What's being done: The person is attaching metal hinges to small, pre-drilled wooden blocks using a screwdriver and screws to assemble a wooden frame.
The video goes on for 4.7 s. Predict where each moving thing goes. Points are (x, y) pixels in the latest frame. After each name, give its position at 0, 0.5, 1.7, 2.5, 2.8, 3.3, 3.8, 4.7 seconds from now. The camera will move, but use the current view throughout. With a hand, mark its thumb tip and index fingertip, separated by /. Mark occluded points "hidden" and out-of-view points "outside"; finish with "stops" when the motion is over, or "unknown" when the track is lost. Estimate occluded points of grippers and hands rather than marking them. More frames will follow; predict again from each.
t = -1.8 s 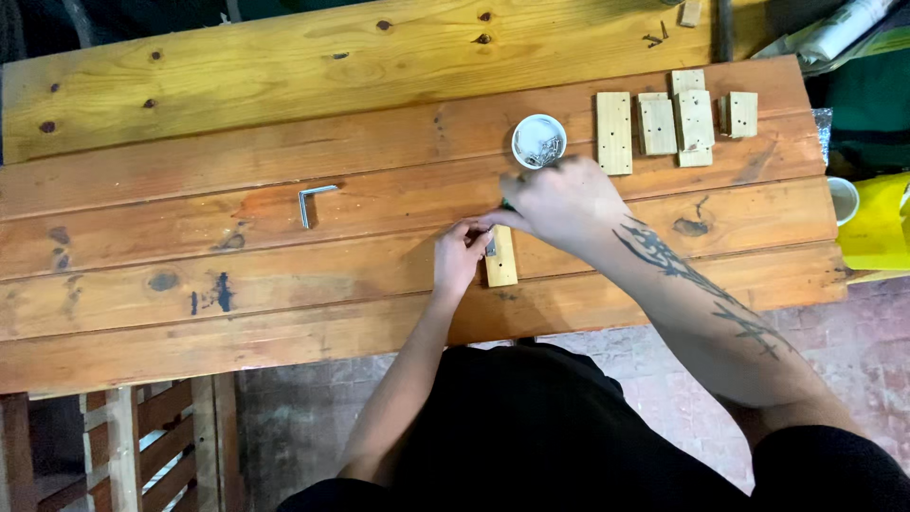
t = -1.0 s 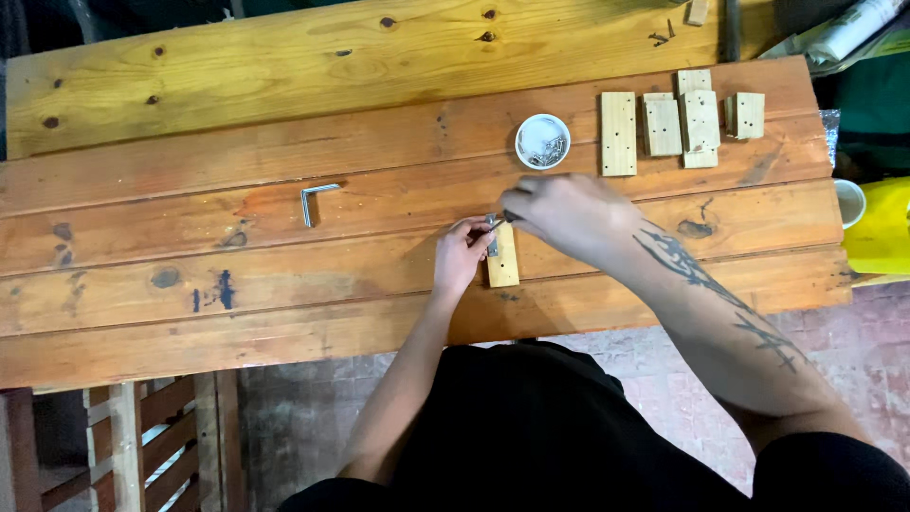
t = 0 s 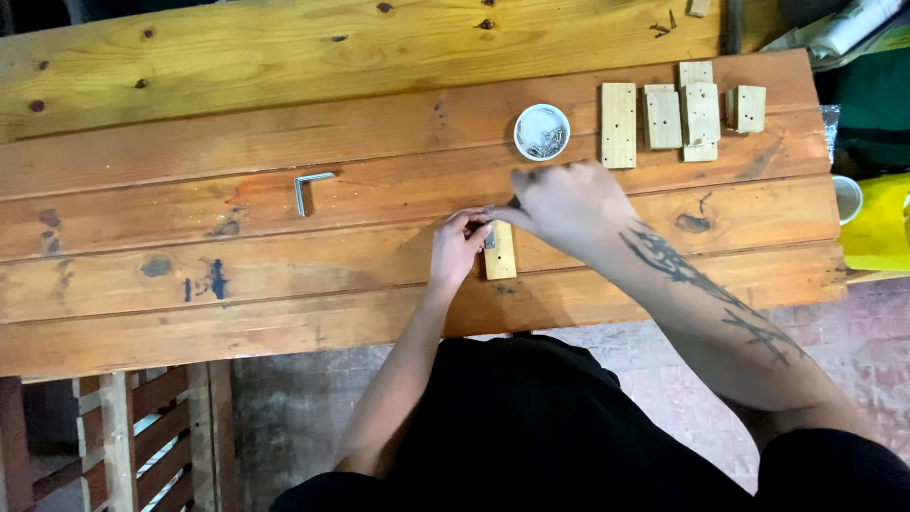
black and green screwdriver: (512, 205) (500, 208) (518, 211) (502, 209) (494, 193) (498, 195) (523, 204) (662, 226)
short drilled wooden block: (499, 250) (500, 248) (500, 248) (499, 251) (498, 250) (500, 250) (500, 249) (521, 275)
metal angle bracket: (489, 235) (490, 231) (490, 229) (489, 231) (488, 236) (490, 231) (491, 230) (533, 257)
left hand: (487, 227)/(485, 221) (486, 228)/(484, 221) (487, 228)/(486, 221) (488, 229)/(485, 222) (488, 230)/(483, 221) (488, 228)/(486, 220) (491, 230)/(489, 221) (527, 257)/(532, 256)
right hand: (500, 215)/(526, 195) (528, 218)/(514, 205) (527, 217)/(537, 213) (509, 215)/(509, 208) (508, 220)/(501, 204) (522, 213)/(507, 202) (522, 207)/(549, 201) (618, 180)/(642, 181)

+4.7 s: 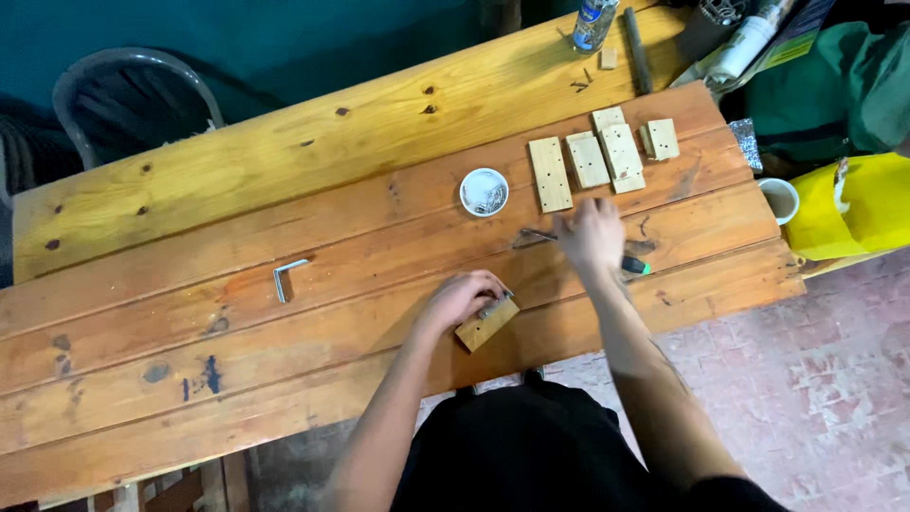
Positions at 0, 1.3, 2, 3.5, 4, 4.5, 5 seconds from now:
short drilled wooden block: (486, 323) (493, 324) (433, 313) (422, 281) stops
long drilled wooden block: (550, 174) (473, 279) (469, 277) (459, 283) (461, 284) (460, 283) (477, 278)
metal angle bracket: (493, 304) (501, 307) (462, 290) (440, 274) stops
left hand: (491, 305)/(495, 303) (470, 316)/(446, 296) (436, 340)/(421, 308) (437, 297)/(419, 281) (438, 297)/(420, 283) (470, 314)/(455, 299) (472, 304)/(458, 306)
right hand: (555, 221)/(575, 219) (512, 278)/(512, 260) (489, 293)/(488, 286) (463, 280)/(468, 276) (465, 279)/(472, 275) (467, 280)/(467, 273) (472, 258)/(474, 252)

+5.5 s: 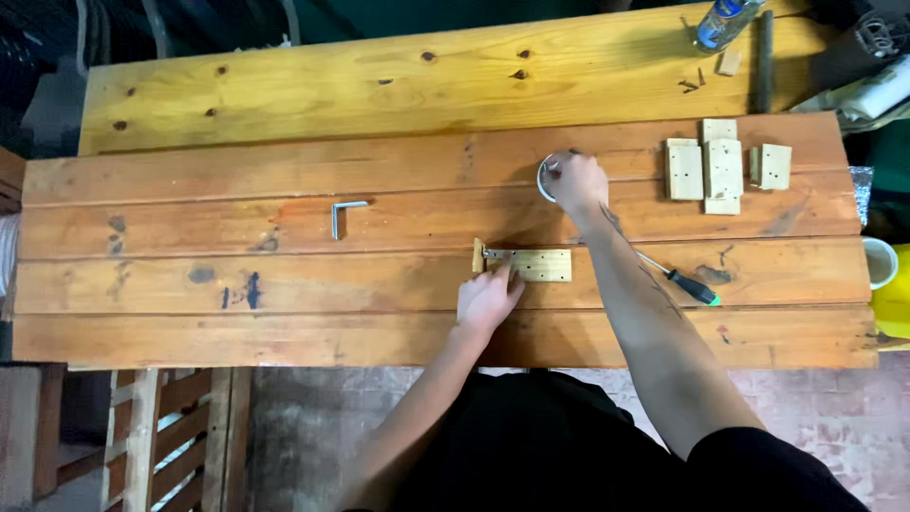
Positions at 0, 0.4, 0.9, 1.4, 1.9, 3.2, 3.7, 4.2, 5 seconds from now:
black and green screwdriver: (675, 277) (675, 277) (675, 277) (675, 277) (675, 277) (661, 279) (637, 237) (528, 240) (522, 241)
short drilled wooden block: (478, 256) (478, 256) (478, 256) (478, 256) (476, 239) (480, 216) stops
long drilled wooden block: (530, 265) (531, 266) (530, 264) (528, 268) (523, 275) (491, 282) stops
small metal screw: hidden hidden hidden (516, 250) (511, 251) (495, 260) stops
left hand: (520, 278)/(512, 275) (519, 287)/(509, 283) (519, 289)/(509, 279) (519, 289)/(507, 282) (514, 285)/(502, 272) (501, 268)/(499, 262) stops
right hand: (549, 177)/(546, 172) (562, 168)/(551, 168) (552, 177)/(556, 176) (520, 251)/(520, 245) (515, 257)/(519, 249) (673, 311)/(680, 278) (609, 239)/(640, 211) (517, 243)/(527, 221) (513, 244)/(520, 222)

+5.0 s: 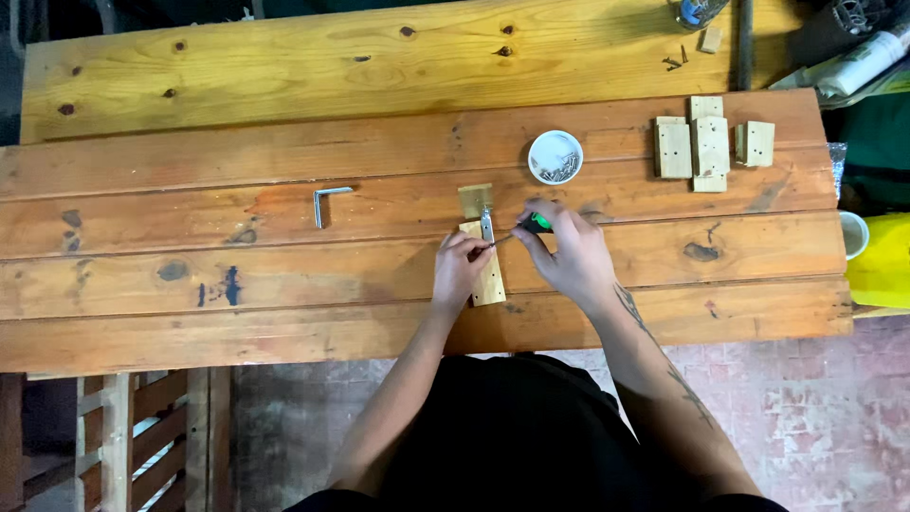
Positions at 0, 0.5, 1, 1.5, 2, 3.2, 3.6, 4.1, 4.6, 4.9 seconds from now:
black and green screwdriver: (529, 225) (518, 228) (525, 227) (519, 220) (518, 226) (516, 229) (520, 228) (601, 248) (593, 215) (593, 215)
right hand: (513, 228)/(521, 205) (497, 234)/(526, 225) (507, 236)/(542, 224) (502, 230)/(533, 219) (496, 223)/(536, 226) (510, 242)/(532, 224) (493, 230)/(524, 224) (624, 263)/(625, 251) (543, 169)/(542, 168) (550, 169)/(550, 173)

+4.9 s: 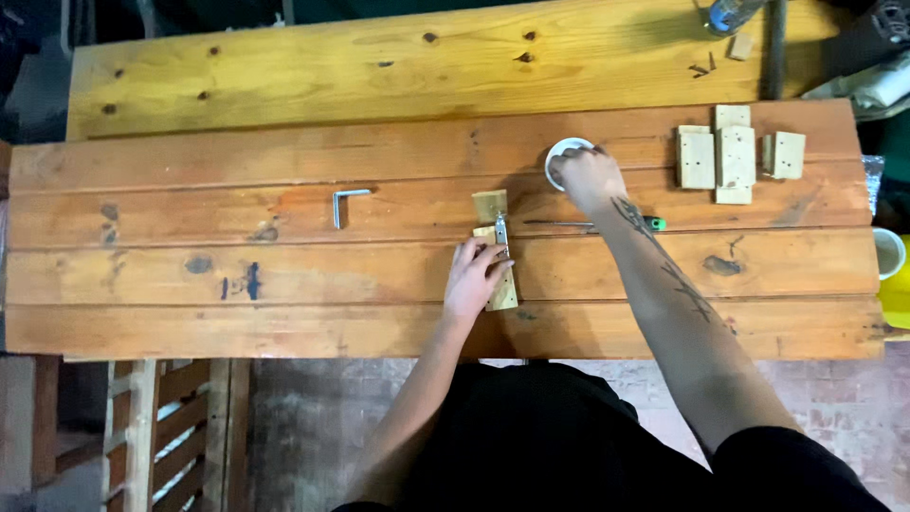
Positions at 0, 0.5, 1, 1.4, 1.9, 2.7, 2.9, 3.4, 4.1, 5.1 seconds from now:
black and green screwdriver: (604, 223) (604, 223) (604, 223) (604, 223) (604, 223) (611, 232) (627, 227) (612, 232) (534, 222) (509, 216)
left hand: (513, 263)/(504, 250) (512, 264)/(500, 257) (511, 267)/(497, 261) (510, 266)/(502, 256) (498, 250)/(496, 236) (504, 241)/(501, 237) stops
right hand: (569, 178)/(570, 182) (515, 234)/(521, 221) (509, 232)/(520, 218) (511, 231)/(524, 217) (504, 234)/(519, 219) (640, 248)/(638, 230) (643, 247)/(647, 226) (597, 241)/(600, 218) (522, 225)/(527, 210) (521, 227)/(508, 204)

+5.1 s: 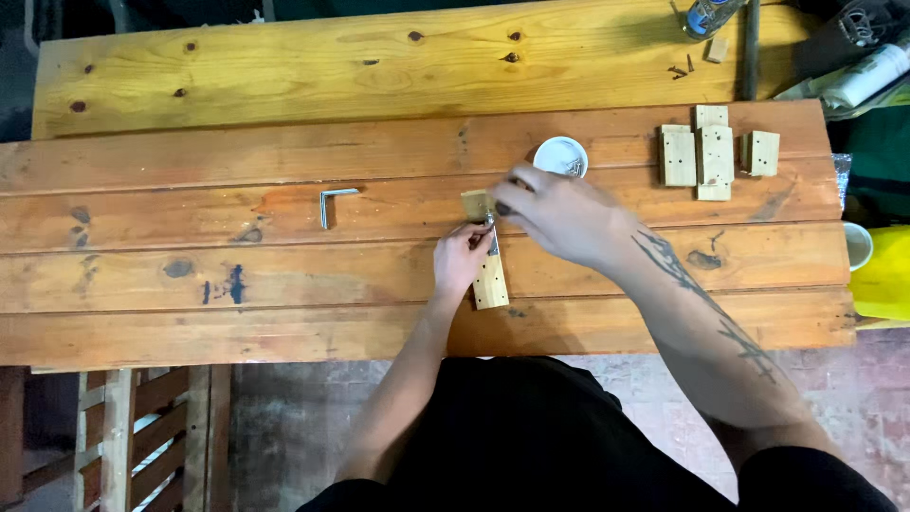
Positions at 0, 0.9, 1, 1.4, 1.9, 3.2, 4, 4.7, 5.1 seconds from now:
black and green screwdriver: (505, 208) (504, 185) (511, 205) (504, 201) (502, 221) (511, 213) (545, 219) (614, 237) (614, 237)
left hand: (491, 238)/(489, 234) (489, 237)/(487, 234) (489, 238)/(486, 234) (489, 238)/(485, 235) (490, 238)/(485, 235) (490, 238)/(486, 233) (491, 238)/(488, 232) (472, 241)/(467, 237) (483, 228)/(475, 222)
right hand: (514, 220)/(501, 198) (517, 215)/(503, 202) (529, 212)/(525, 204) (533, 233)/(503, 218) (507, 234)/(516, 222) (500, 219)/(526, 206) (548, 235)/(567, 221) (509, 266)/(539, 237) (478, 276)/(493, 249)

